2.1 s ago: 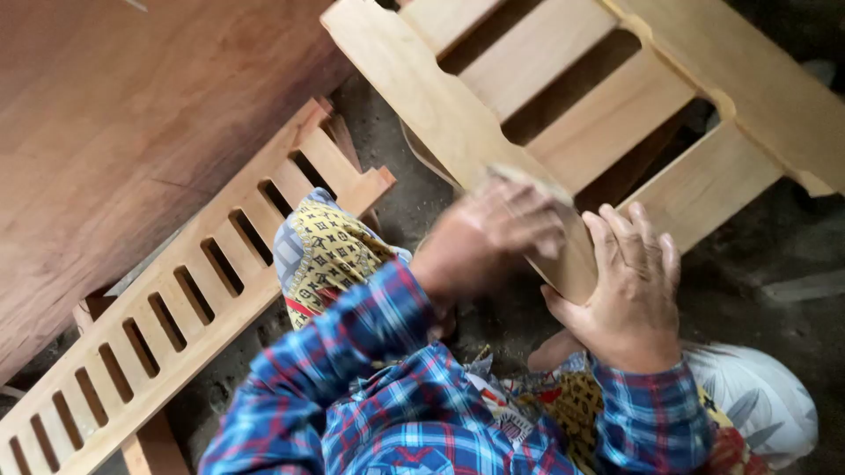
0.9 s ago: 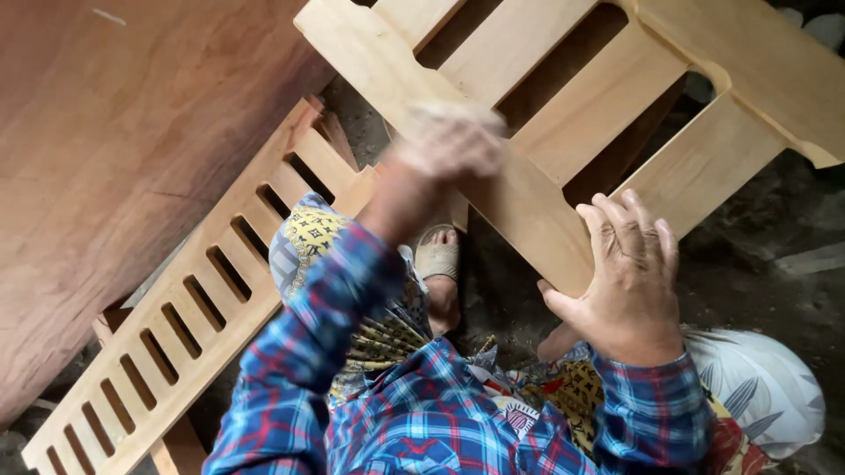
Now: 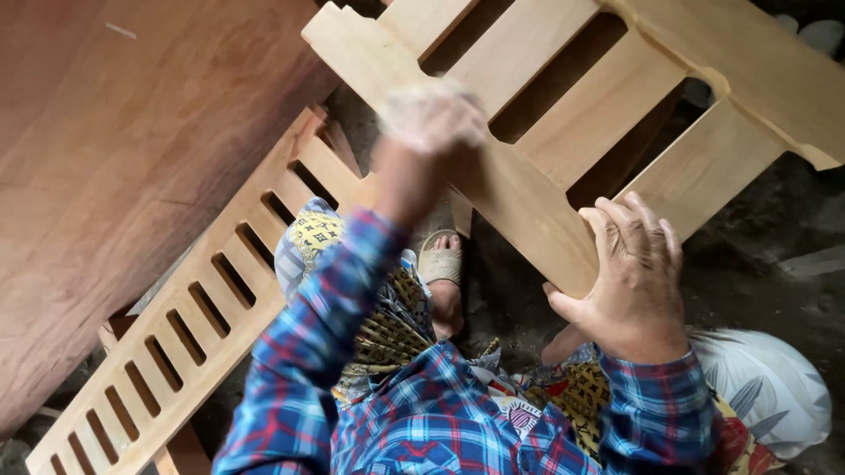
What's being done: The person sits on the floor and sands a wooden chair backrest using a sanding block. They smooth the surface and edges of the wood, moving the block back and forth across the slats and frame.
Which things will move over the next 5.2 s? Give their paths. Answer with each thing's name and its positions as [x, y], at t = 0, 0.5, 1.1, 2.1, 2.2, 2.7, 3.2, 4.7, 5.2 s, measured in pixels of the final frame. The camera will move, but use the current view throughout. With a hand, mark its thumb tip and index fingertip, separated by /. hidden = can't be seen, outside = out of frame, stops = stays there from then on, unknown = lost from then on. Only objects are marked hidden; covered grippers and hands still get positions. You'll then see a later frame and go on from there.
sanding block with reddish sandpaper: [430, 106] [323, 53] [378, 104] [380, 90] [404, 110] [420, 121] [627, 241] [443, 133] [613, 282]
left hand: [461, 127]/[475, 106] [354, 64]/[366, 75] [394, 114]/[416, 107] [423, 112]/[421, 90] [445, 135]/[446, 112] [459, 148]/[477, 141] [610, 287]/[652, 280] [462, 167]/[490, 152] [606, 342]/[633, 304]
right hand: [553, 292]/[584, 213] [551, 291]/[582, 210] [553, 292]/[584, 211] [565, 309]/[612, 227] [573, 315]/[628, 238] [589, 329]/[660, 260] [596, 339]/[660, 301] [595, 340]/[657, 285] [609, 344]/[662, 288]

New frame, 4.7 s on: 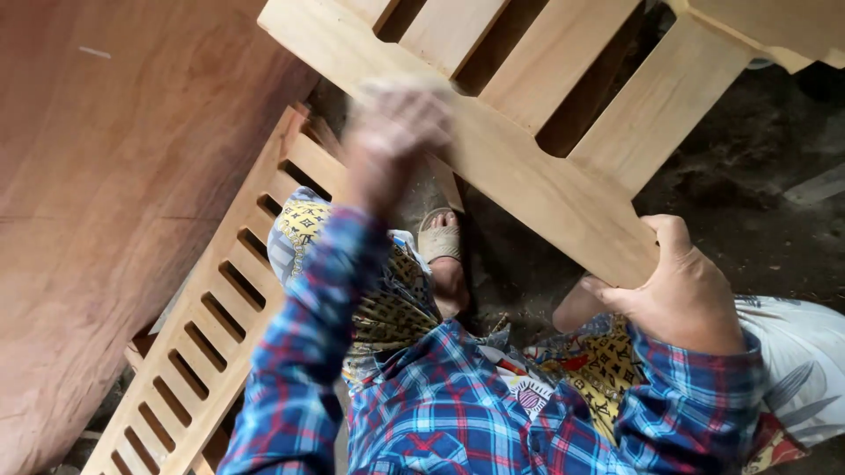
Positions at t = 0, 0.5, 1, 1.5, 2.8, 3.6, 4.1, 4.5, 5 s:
sanding block with reddish sandpaper: [405, 106] [594, 228] [463, 118] [336, 42] [482, 181] [639, 226] [542, 171] [629, 112] [601, 155]
wooden chair backrest with four wide slats: [508, 36] [502, 39] [505, 34] [497, 42] [477, 24] [406, 44] [425, 34] [458, 36] [470, 34]
left hand: [431, 137]/[453, 117] [595, 288]/[616, 246] [484, 160]/[502, 133] [374, 60]/[370, 37] [529, 225]/[524, 183] [493, 263]/[501, 225] [484, 266]/[503, 221] [503, 262]/[523, 233] [508, 263]/[528, 243]
right hand: [586, 290]/[642, 226] [599, 291]/[647, 228] [587, 289]/[649, 225] [582, 295]/[639, 231] [507, 297]/[559, 231] [615, 226]/[635, 207] [528, 183]/[512, 160] [611, 126]/[606, 95] [584, 176]/[582, 161]

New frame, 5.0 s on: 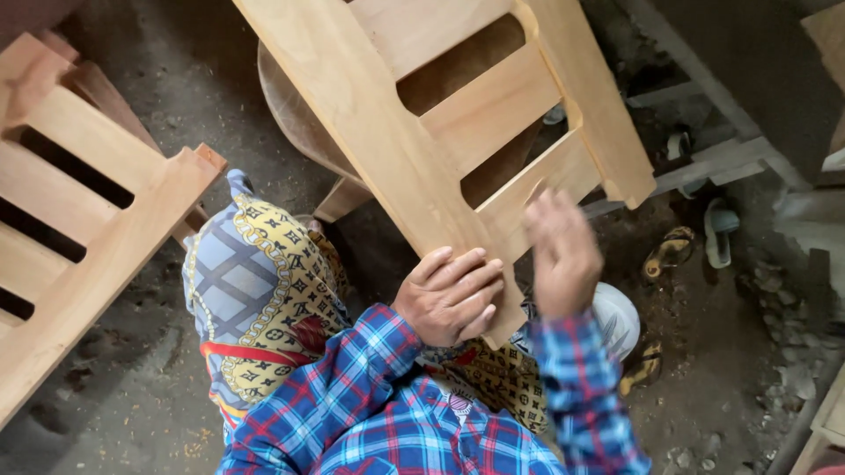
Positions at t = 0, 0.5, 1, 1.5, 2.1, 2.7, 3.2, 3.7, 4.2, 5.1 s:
sanding block with reddish sandpaper: [545, 206] [520, 235] [548, 206] [575, 159] [565, 147] [529, 219] [477, 301] [622, 225] [569, 131] [562, 187]
wooden chair backrest with four wide slats: [461, 65] [460, 65] [458, 69] [462, 70] [466, 70] [470, 78] [462, 78] [428, 80] [424, 78] [527, 93]
left hand: [495, 313]/[502, 289] [494, 312]/[497, 292] [495, 313]/[495, 294] [496, 313]/[495, 294] [499, 313]/[500, 293] [456, 284]/[433, 258] [429, 290]/[412, 261] [380, 296]/[359, 250] [422, 298]/[391, 255] [576, 227]/[534, 131]
right hand: [529, 222]/[527, 207] [504, 255]/[504, 239] [533, 214]/[541, 202] [552, 167]/[559, 156] [547, 157]/[550, 147] [511, 232]/[510, 218] [478, 323]/[466, 308] [605, 245]/[607, 229] [550, 144]/[553, 123] [585, 180]/[600, 155]

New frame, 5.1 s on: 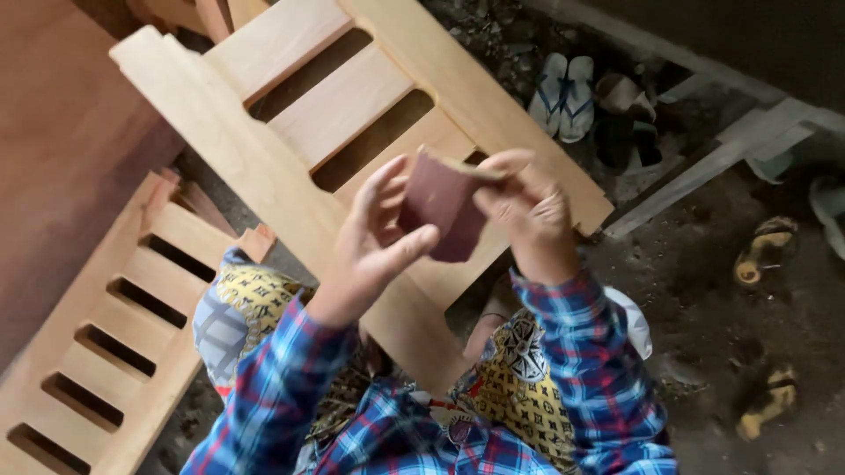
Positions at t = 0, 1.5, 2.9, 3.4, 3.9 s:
sanding block with reddish sandpaper: [446, 205] [533, 177] [369, 173] [401, 143] [402, 152]
left hand: [438, 236]/[410, 165] [537, 223]/[557, 197] [394, 203]/[400, 178] [420, 168]/[434, 151] [420, 176]/[435, 162]
right hand: [479, 195]/[484, 171] [586, 156]/[573, 182] [562, 155]/[561, 172] [550, 154]/[558, 161] [551, 152]/[559, 162]

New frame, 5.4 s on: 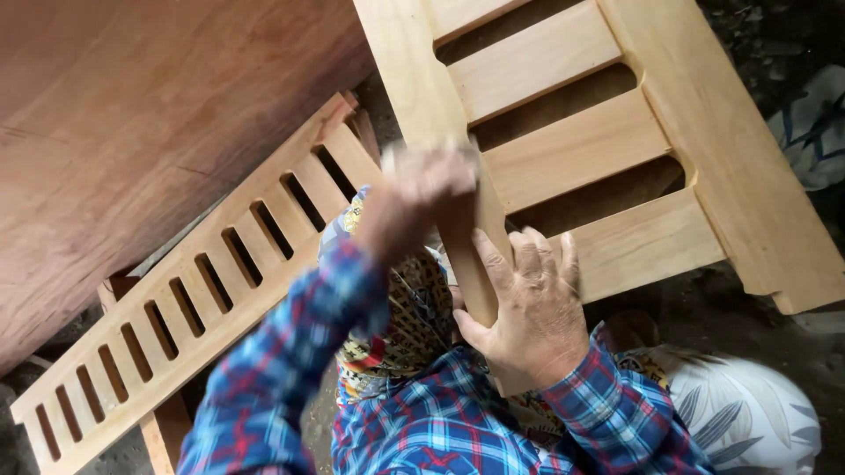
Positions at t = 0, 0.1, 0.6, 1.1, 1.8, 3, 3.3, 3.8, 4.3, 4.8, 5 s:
sanding block with reddish sandpaper: [429, 164] [405, 99] [431, 184] [407, 59] [358, 8] [364, 4] outside [493, 259] [474, 236] [444, 206] [530, 358]
left hand: [435, 176]/[465, 161] [416, 108]/[445, 97] [446, 197]/[466, 177] [439, 63]/[431, 73] [376, 14]/outside [376, 16]/[390, 22] [385, 2]/outside [503, 292]/[531, 264] [508, 278]/[523, 260] [465, 250]/[492, 238] [519, 395]/[558, 397]
right hand: [458, 311]/[481, 233] [458, 313]/[478, 233] [458, 303]/[477, 231] [461, 304]/[482, 236] [459, 316]/[477, 239] [460, 313]/[476, 238] [462, 319]/[478, 243] [606, 232]/[594, 213] [598, 227]/[589, 221] [601, 230]/[587, 227] [605, 231]/[588, 224]

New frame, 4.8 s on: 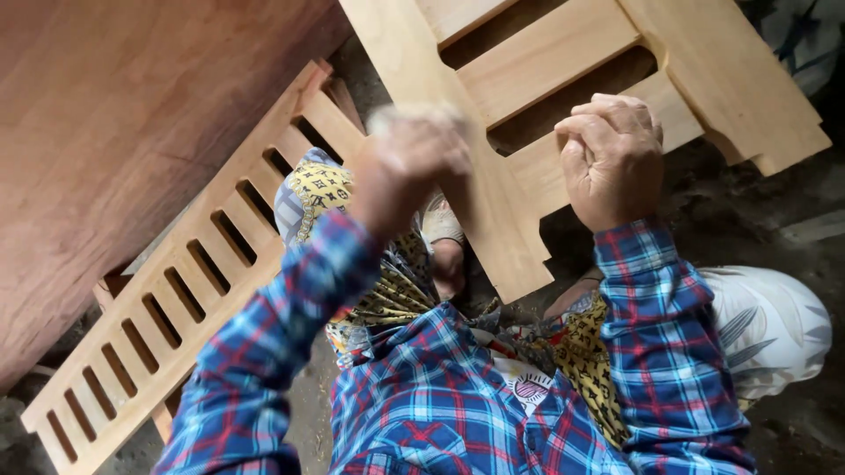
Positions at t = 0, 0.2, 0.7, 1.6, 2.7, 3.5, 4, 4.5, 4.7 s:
sanding block with reddish sandpaper: [420, 132] [518, 273] [488, 218] [443, 119] [398, 52] [709, 182] [524, 181] [623, 114] [538, 178]
wooden chair backrest with four wide slats: [519, 22] [520, 20] [519, 18] [524, 7] [518, 11] [438, 28] [489, 21] [479, 24] [457, 22]
left hand: [446, 178]/[471, 159] [510, 312]/[548, 305] [488, 263]/[524, 237] [465, 160]/[488, 145] [421, 65]/[430, 45] [466, 202]/[459, 170] [475, 212]/[485, 213] [483, 220]/[482, 234] [457, 221]/[425, 255]
right hand: [577, 135]/[563, 134] [579, 131]/[563, 127] [579, 131]/[565, 132] [582, 137]/[561, 133] [589, 141]/[564, 132] [664, 173]/[715, 153] [517, 203]/[507, 186] [600, 134]/[595, 124] [526, 198]/[522, 185]

